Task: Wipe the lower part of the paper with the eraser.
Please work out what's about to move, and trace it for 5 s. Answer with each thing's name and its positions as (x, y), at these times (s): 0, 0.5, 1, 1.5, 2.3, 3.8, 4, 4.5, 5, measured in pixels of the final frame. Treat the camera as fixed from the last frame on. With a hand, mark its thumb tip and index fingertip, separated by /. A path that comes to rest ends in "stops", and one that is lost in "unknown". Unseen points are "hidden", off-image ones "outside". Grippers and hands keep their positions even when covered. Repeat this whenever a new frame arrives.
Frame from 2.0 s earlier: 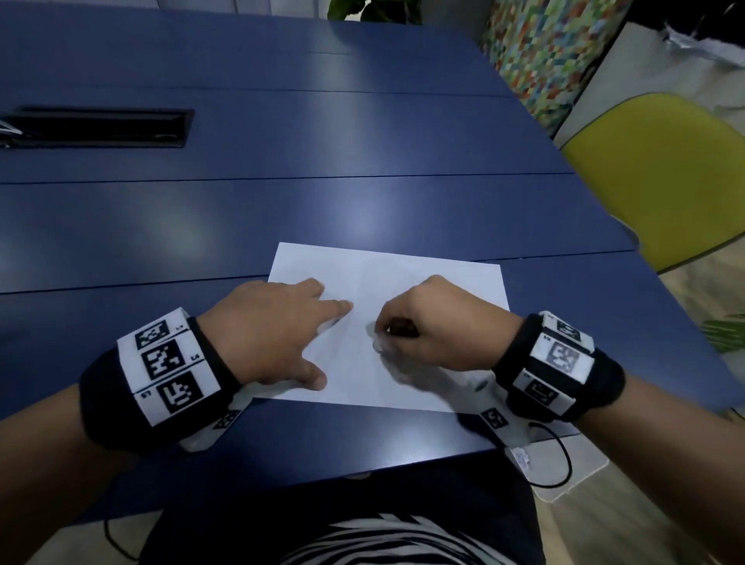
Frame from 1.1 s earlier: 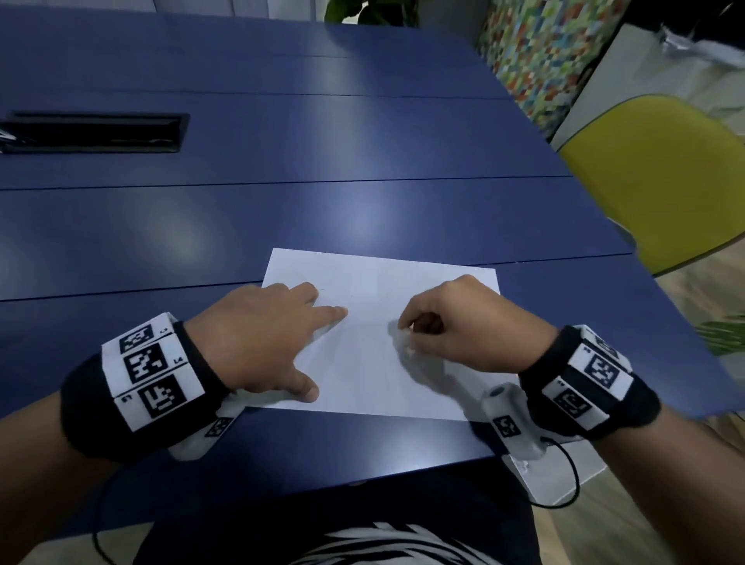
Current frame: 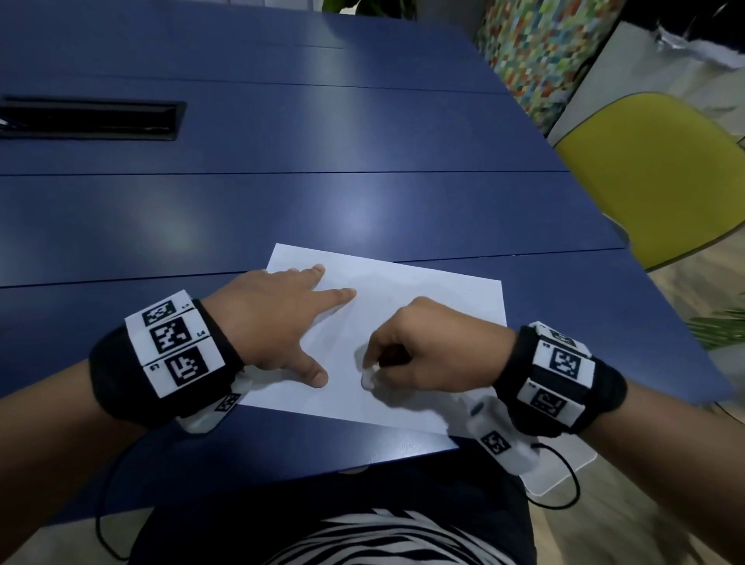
small white eraser: (368, 380) (372, 399) (382, 325) (379, 334) (383, 309) (406, 253) (397, 273) (383, 284) (373, 314)
left hand: (332, 380)/(359, 282) (332, 380)/(357, 279) (330, 379)/(346, 273) (331, 378)/(346, 271) (329, 377)/(346, 268) (330, 366)/(342, 264) stops
right hand: (368, 373)/(367, 367) (375, 395)/(367, 389) (390, 321)/(386, 321) (393, 328)/(383, 330) (398, 302)/(381, 302) (409, 254)/(417, 256) (401, 274)/(402, 272) (393, 279)/(381, 277) (385, 308)/(375, 307)

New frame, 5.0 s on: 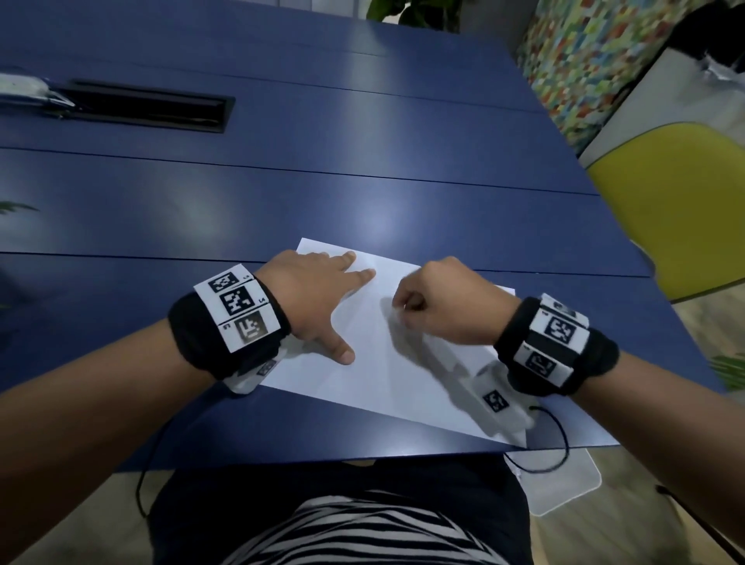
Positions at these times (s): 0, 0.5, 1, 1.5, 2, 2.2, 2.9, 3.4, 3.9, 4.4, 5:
small white eraser: (397, 316) (394, 309) (419, 273) (391, 322) (393, 385) (412, 349) (398, 345) (401, 388) (396, 373) (401, 347) (398, 352)
right hand: (409, 311)/(399, 309) (409, 308)/(397, 307) (424, 272)/(423, 278) (393, 319)/(392, 319) (396, 381)/(392, 372) (413, 350)/(408, 340) (397, 343)/(398, 339) (401, 386)/(398, 377) (399, 372)/(394, 369) (400, 343)/(400, 342) (400, 348)/(400, 345)

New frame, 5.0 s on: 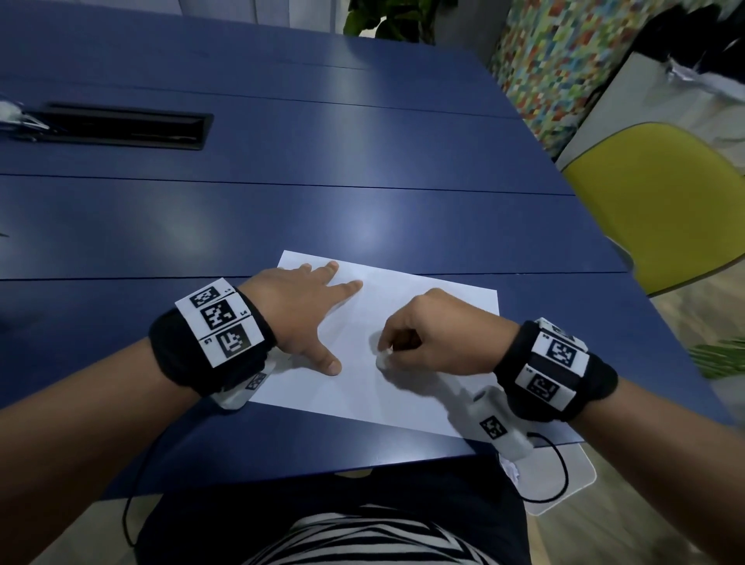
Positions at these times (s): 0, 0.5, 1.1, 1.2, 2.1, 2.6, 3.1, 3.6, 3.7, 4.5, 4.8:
small white eraser: (383, 359) (395, 324) (412, 307) (395, 322) (397, 304) (388, 326) (388, 320) (416, 279) (409, 284) (391, 306) (395, 299)
right hand: (385, 355)/(385, 352) (404, 321)/(396, 320) (415, 306)/(413, 302) (401, 321)/(399, 316) (400, 301)/(399, 301) (399, 322)/(391, 321) (401, 314)/(391, 312) (423, 277)/(423, 277) (416, 284)/(410, 281) (403, 304)/(395, 301) (407, 297)/(397, 294)

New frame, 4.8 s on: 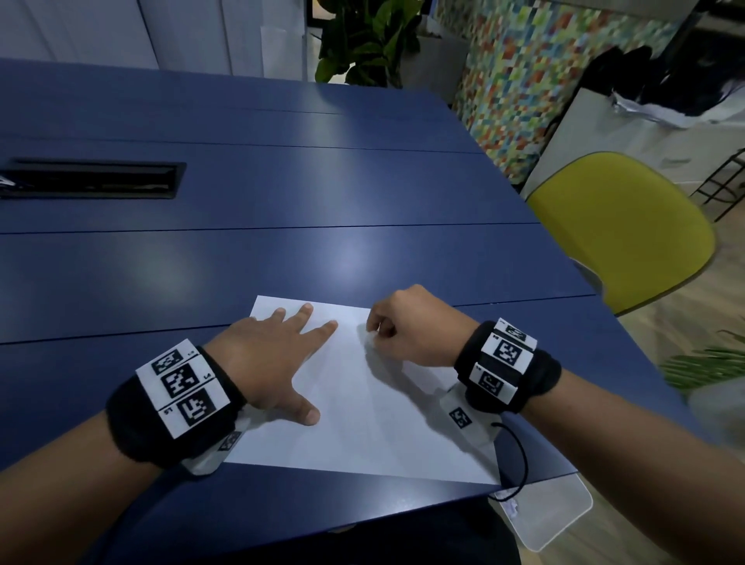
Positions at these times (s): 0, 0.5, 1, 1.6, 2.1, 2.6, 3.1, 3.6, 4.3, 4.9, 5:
small white eraser: (371, 339) (391, 348) (362, 405) (366, 426) (370, 385) (386, 363) (378, 356) (359, 396) (396, 337) (373, 368) (386, 348)
left hand: (319, 415)/(335, 316) (316, 393)/(338, 310) (317, 422)/(348, 333) (315, 426)/(348, 335) (314, 426)/(347, 337) (325, 417)/(351, 328) (325, 419)/(347, 325) (324, 419)/(347, 325) (331, 412)/(361, 315) stops
right hand: (383, 337)/(373, 334) (396, 342)/(391, 341) (366, 402)/(363, 395) (370, 420)/(371, 412) (381, 386)/(373, 379) (394, 361)/(387, 358) (386, 355)/(379, 352) (367, 389)/(367, 391) (407, 337)/(398, 331) (387, 364)/(375, 362) (399, 345)/(386, 341)

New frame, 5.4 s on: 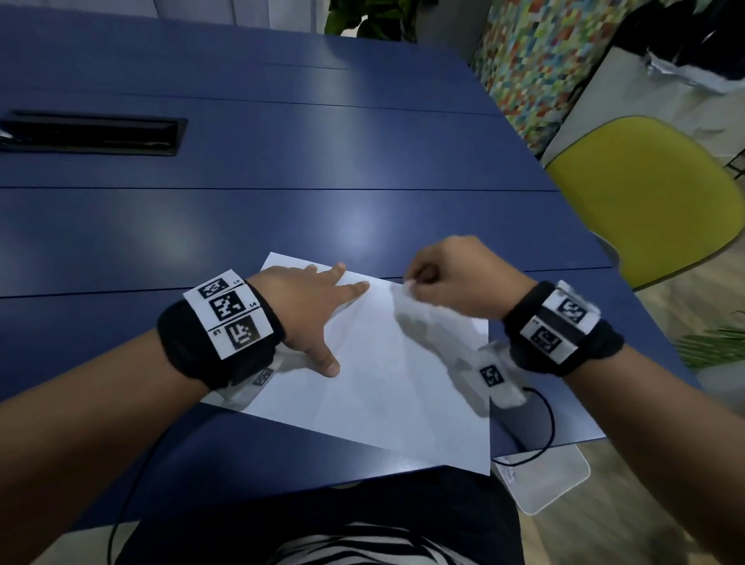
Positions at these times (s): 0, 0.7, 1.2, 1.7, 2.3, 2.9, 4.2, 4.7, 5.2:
white sheet of paper: (363, 354) (369, 318) (369, 304) (369, 304) (369, 304) (369, 304) (364, 329) stops
small white eraser: (409, 288) (427, 320) (386, 352) (396, 322) (404, 320) (400, 315) (386, 351) (377, 324) (368, 378)
left hand: (333, 374)/(365, 280) (339, 368)/(365, 295) (339, 365)/(369, 281) (338, 364)/(364, 273) stops
right hand: (414, 288)/(409, 288) (437, 318)/(428, 314) (386, 348)/(382, 343) (402, 318)/(393, 315) (407, 319)/(404, 313) (407, 310)/(399, 305) (389, 344)/(383, 341) (379, 321)/(373, 318) (370, 374)/(367, 368)

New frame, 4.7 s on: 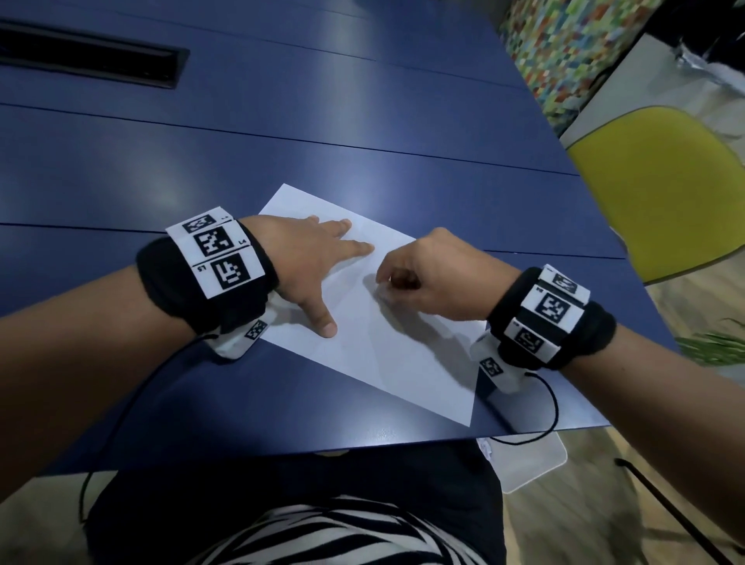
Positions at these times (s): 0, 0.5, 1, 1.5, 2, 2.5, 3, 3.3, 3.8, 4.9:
white sheet of paper: (367, 295) (367, 295) (364, 304) (367, 323) stops
small white eraser: (383, 291) (370, 346) (435, 318) (396, 303) (397, 333) (387, 311) (406, 284) (410, 291) (398, 301) (419, 288)
left hand: (330, 335)/(369, 240) (332, 336)/(368, 241) (330, 337)/(368, 251) (332, 347)/(367, 241) stops
right hand: (386, 288)/(379, 285) (373, 342)/(370, 336) (436, 319)/(434, 315) (401, 301)/(391, 296) (400, 330)/(392, 324) (391, 309)/(383, 305) (414, 283)/(405, 281) (420, 290)/(409, 287) (403, 297)/(395, 295) (426, 286)/(420, 285)

